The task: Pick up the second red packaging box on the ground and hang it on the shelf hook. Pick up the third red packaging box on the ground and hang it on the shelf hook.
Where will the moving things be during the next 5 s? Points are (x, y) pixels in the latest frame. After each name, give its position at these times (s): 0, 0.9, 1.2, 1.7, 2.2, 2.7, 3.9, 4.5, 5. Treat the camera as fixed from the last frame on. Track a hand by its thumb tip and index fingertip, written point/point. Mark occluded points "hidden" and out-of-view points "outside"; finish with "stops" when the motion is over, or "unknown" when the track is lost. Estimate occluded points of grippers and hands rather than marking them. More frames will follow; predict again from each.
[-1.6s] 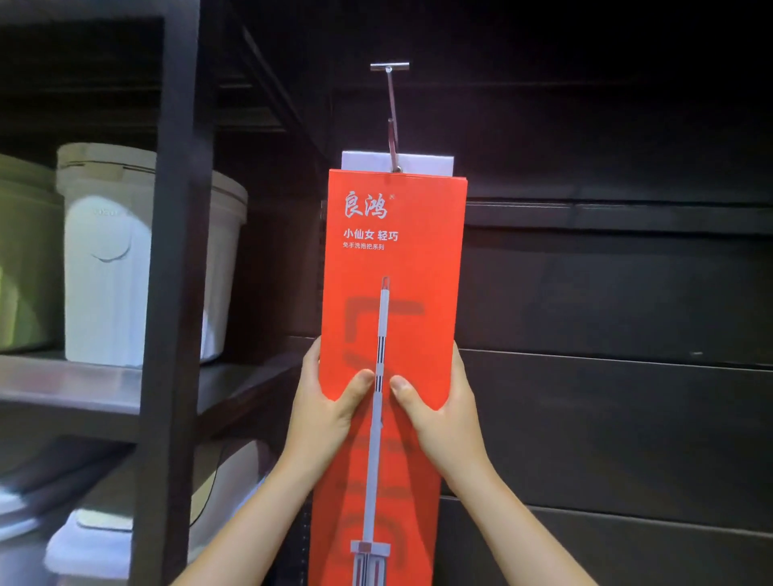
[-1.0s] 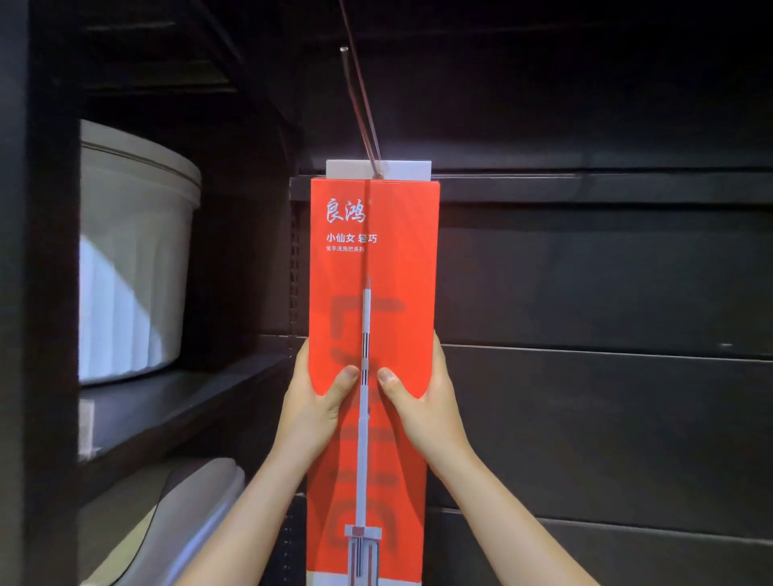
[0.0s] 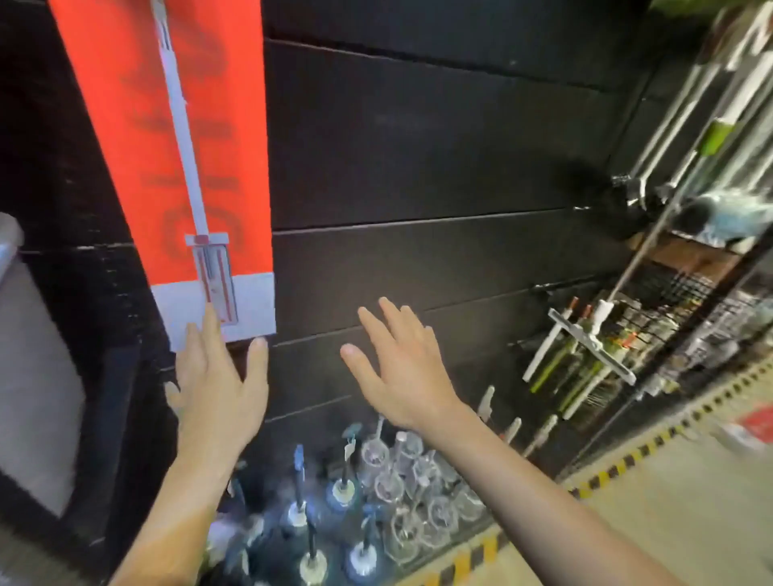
left hand: (254, 337)/(208, 306) outside outside outside outside outside outside outside outside
right hand: (348, 343)/(361, 308) outside outside outside outside outside outside outside outside

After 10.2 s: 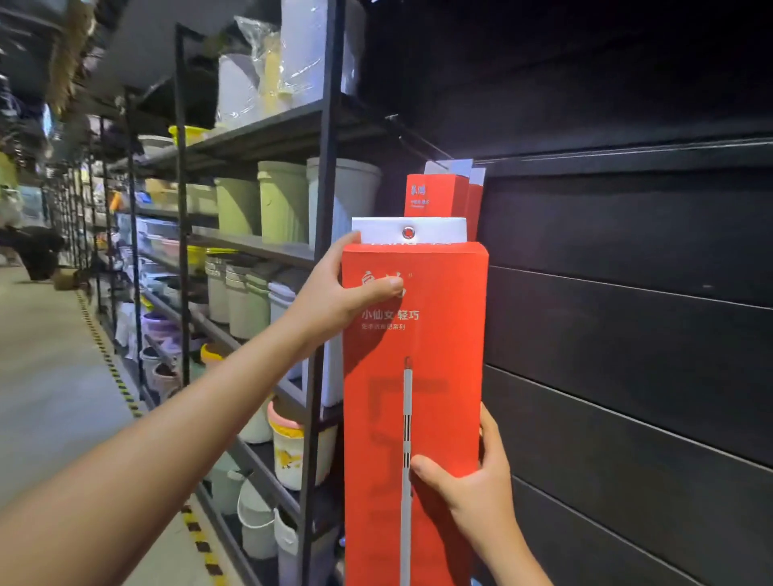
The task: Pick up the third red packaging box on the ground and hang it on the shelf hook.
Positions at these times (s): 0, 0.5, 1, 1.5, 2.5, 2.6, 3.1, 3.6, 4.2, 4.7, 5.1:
red mop packaging box: (411, 453) (379, 322) (356, 268) (368, 248) (382, 254) (383, 254) (389, 259) (399, 263) (405, 271) (393, 307) hidden
left hand: (403, 287)/(379, 242) (373, 226)/(365, 201) (357, 174)/(362, 158) (363, 152)/(375, 143) (390, 173)/(392, 158) (390, 172)/(392, 161) (387, 234)/(391, 227) (397, 233)/(403, 232) (385, 276)/(394, 275) (334, 432)/(354, 424) outside
right hand: (410, 470)/(458, 399) (381, 343)/(418, 302) (361, 278)/(399, 249) (375, 251)/(402, 223) (386, 265)/(409, 241) (389, 264)/(410, 240) (392, 262)/(422, 238) (402, 259)/(433, 238) (403, 303)/(424, 292) (340, 446)/(368, 452) outside

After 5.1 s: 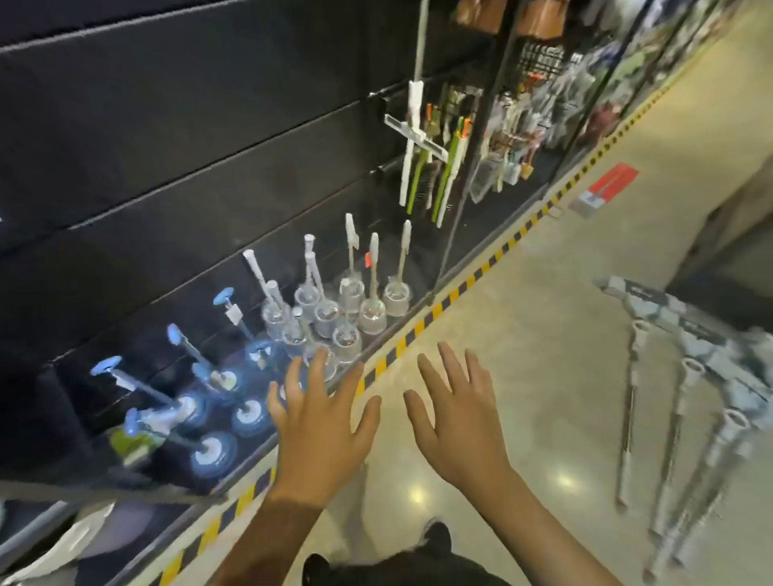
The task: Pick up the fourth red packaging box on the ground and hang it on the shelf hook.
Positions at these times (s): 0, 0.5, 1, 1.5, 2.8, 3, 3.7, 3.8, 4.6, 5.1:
red mop packaging box: (605, 190) (605, 190) (605, 190) (605, 190) (605, 190) (605, 190) (605, 190) (605, 190) (605, 186) (636, 162)
left hand: (372, 401)/(360, 380) (541, 392)/(523, 368) (589, 249)/(574, 240) (664, 195)/(650, 192) (696, 63)/(686, 63) (697, 60)/(685, 62) (688, 69)/(677, 73) (682, 78)/(671, 82) (606, 181)/(588, 180) (637, 155)/(632, 156)
right hand: (411, 392)/(420, 365) (584, 388)/(584, 369) (648, 258)/(646, 258) (697, 200)/(699, 205) (740, 73)/(739, 90) (738, 63)/(737, 76) (701, 71)/(704, 78) (690, 84)/(694, 90) (611, 183)/(614, 192) (637, 160)/(642, 168)

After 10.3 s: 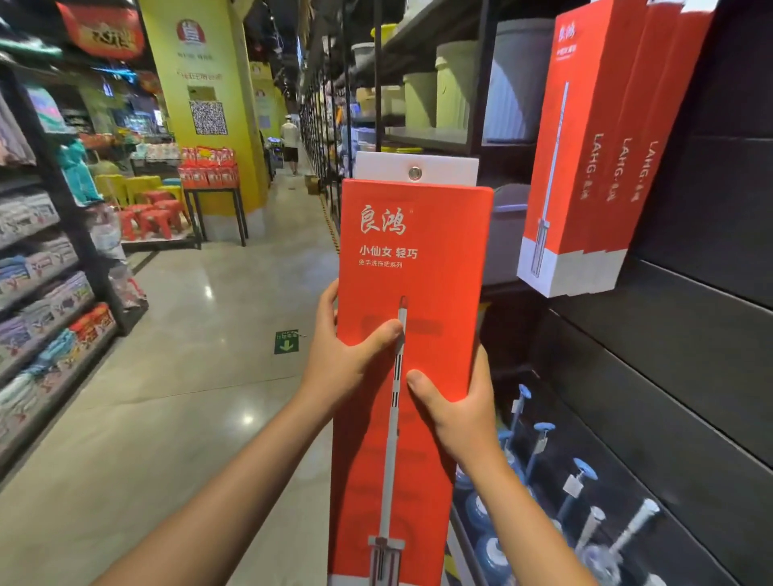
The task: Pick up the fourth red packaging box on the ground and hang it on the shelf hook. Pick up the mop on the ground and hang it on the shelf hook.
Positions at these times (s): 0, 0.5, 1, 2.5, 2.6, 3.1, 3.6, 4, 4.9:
red mop packaging box: (401, 399) (424, 270) (462, 198) (527, 129) (526, 126) (522, 134) (523, 144) (514, 153) hidden
left hand: (397, 326)/(353, 282) (426, 220)/(409, 192) (470, 97)/(464, 66) (536, 14)/(553, 12) (534, 19)/(549, 20) (521, 96)/(533, 88) (509, 112)/(529, 102) (498, 169)/(506, 137) (415, 430)/(446, 444)
right hand: (408, 376)/(445, 339) (432, 255)/(477, 229) (465, 189)/(520, 164) (525, 126)/(568, 91) (521, 128)/(569, 91) (521, 127)/(567, 99) (527, 138)/(565, 115) (509, 201)/(541, 190) (412, 440)/(442, 480)

